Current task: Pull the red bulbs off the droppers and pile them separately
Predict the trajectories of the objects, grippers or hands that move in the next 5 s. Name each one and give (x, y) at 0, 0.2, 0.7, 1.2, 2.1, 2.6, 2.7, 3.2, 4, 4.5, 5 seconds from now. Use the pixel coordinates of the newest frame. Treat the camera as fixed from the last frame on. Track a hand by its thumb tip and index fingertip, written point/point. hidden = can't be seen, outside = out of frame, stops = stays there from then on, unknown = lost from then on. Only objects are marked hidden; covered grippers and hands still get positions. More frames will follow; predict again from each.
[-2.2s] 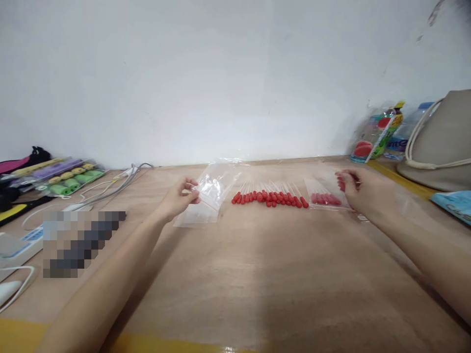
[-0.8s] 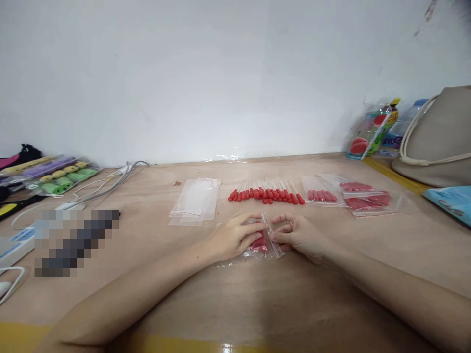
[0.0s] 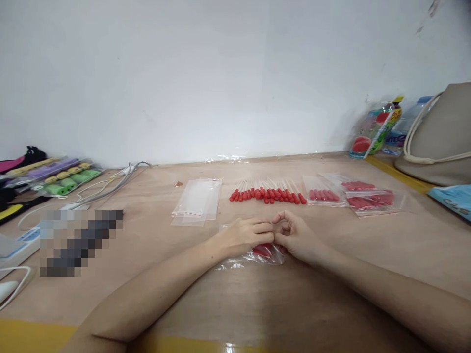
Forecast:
clear zip bag for droppers: (254, 252) (253, 250) (256, 242) (255, 244) (255, 239) (247, 239) stops
bunch of red-bulb droppers: hidden hidden hidden (258, 236) (293, 188) (249, 184) (249, 186) (256, 191) hidden hidden hidden
bunch of red-bulb droppers: hidden hidden hidden hidden (246, 244) (246, 244) (246, 244) (246, 244) (245, 237) (253, 238) (261, 230)
left hand: (270, 242)/(271, 245) (259, 232)/(267, 238) (255, 260)/(255, 221) (257, 260)/(260, 229) (255, 256)/(252, 223) (243, 255)/(246, 226) (244, 255)/(246, 227) (244, 253)/(246, 225) (248, 250)/(252, 222) (248, 255)/(250, 224) (248, 255)/(251, 224)
right hand: (269, 237)/(275, 223) (272, 236)/(274, 232) (268, 245)/(265, 242) (264, 248)/(263, 245) (307, 181)/(304, 180) (250, 186)/(245, 187) (248, 190)/(248, 191) (271, 221)/(270, 225) (260, 246)/(257, 235) (270, 248)/(263, 241) (271, 239)/(263, 224)

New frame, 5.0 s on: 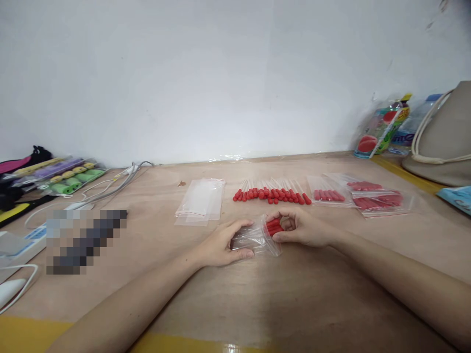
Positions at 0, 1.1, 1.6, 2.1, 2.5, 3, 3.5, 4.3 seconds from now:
clear zip bag for droppers: (252, 239) (241, 247) (241, 247) (241, 247) (241, 247) (241, 247) (244, 247) (199, 204)
bunch of red-bulb droppers: (267, 230) (253, 181) (248, 188) (251, 190) (253, 190) (250, 191) (250, 191) hidden
left hand: (253, 256)/(255, 224) (236, 201)/(236, 182) (244, 204)/(242, 182) (248, 198)/(246, 185) (255, 197)/(254, 187) (244, 197)/(249, 185) (249, 247)/(258, 229) (202, 196)/(196, 190)
right hand: (276, 239)/(267, 224) (255, 180)/(249, 177) (252, 188)/(245, 188) (262, 185)/(253, 182) (269, 195)/(264, 194) (288, 219)/(283, 216) (276, 256)/(266, 249) unknown

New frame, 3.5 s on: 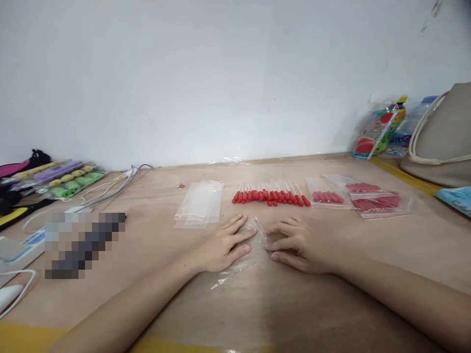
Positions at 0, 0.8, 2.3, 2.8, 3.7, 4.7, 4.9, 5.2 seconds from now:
clear zip bag for droppers: (244, 249) (198, 206) (195, 209) stops
clear zip bag for droppers: (358, 185) (358, 185) (363, 190) hidden (274, 240) (276, 247) stops
left hand: (248, 250)/(258, 231) (201, 198)/(196, 193) (238, 231)/(242, 230) (245, 237)/(249, 236) (255, 230)/(247, 233) (254, 232)/(252, 233) (250, 232)/(256, 223) (254, 232)/(259, 224)

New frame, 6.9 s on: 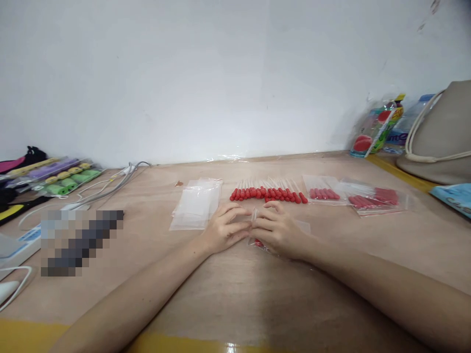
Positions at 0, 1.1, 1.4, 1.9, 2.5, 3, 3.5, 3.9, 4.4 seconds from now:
bunch of red-bulb droppers: hidden hidden hidden (262, 224) (253, 221) (199, 185) (227, 190) stops
left hand: (249, 231)/(252, 228) (244, 235)/(248, 237) (244, 237)/(244, 239) (257, 231)/(257, 215) (248, 224)/(251, 219) (201, 190)/(202, 186) (226, 194)/(231, 190) (222, 199)/(230, 190) (256, 236)/(257, 232)
right hand: (254, 232)/(251, 237) (281, 228)/(278, 227) (283, 241)/(275, 224) stops

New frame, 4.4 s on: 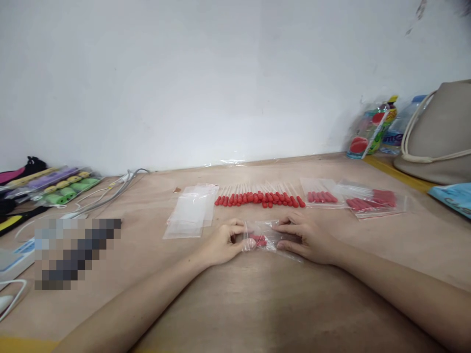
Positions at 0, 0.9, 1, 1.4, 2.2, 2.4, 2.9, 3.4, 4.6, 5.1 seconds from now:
clear zip bag for droppers: (267, 238) (264, 239) (264, 239) (264, 239) (265, 240) (265, 242) (243, 217) (193, 210) (189, 211) (189, 211)
clear zip bag for droppers: (321, 194) (321, 194) (321, 194) (321, 194) (321, 194) (321, 194) (321, 194) (318, 192) (250, 284) (243, 283)
bunch of red-bulb droppers: (261, 241) (197, 195) (196, 181) (223, 197) (220, 198) (220, 198) hidden hidden hidden hidden
left hand: (254, 243)/(255, 238) (192, 194)/(189, 188) (193, 184)/(190, 180) (224, 199)/(229, 197) (247, 244)/(251, 222) (250, 258)/(249, 225) (222, 214)/(225, 207) (191, 220)/(185, 218) (260, 240)/(270, 231) (264, 242)/(265, 243)
right hand: (281, 246)/(271, 230) (280, 246)/(272, 232) (280, 246)/(272, 232) (281, 246)/(272, 232) (281, 251)/(269, 231) (284, 258)/(268, 232) (330, 206)/(313, 194) (334, 196)/(320, 198) (266, 236)/(266, 244) (267, 249)/(267, 236)

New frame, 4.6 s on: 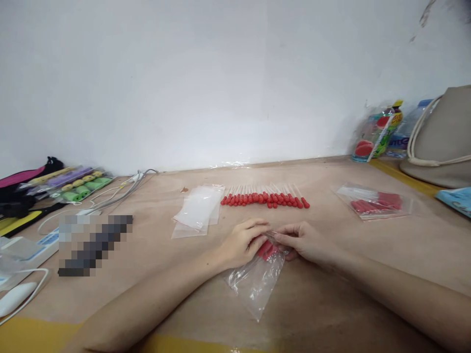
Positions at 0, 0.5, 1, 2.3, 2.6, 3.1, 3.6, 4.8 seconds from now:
clear zip bag for droppers: (258, 272) (251, 271) (249, 271) (260, 251) (258, 251) (257, 249) (258, 247) (257, 244)
bunch of red-bulb droppers: hidden hidden hidden hidden hidden (259, 241) (262, 238) (309, 178)
left hand: (265, 238)/(276, 230) (270, 239)/(270, 241) (262, 236)/(267, 241) (259, 258)/(259, 232) (257, 261)/(255, 233) (257, 258)/(258, 234) (257, 257)/(257, 233) (254, 255)/(253, 232)
right hand: (272, 234)/(271, 242) (273, 247)/(272, 234) (279, 246)/(273, 247) (277, 240)/(269, 244) (271, 243)/(268, 245) (268, 246)/(264, 241) (270, 242)/(264, 239) (317, 183)/(310, 179)

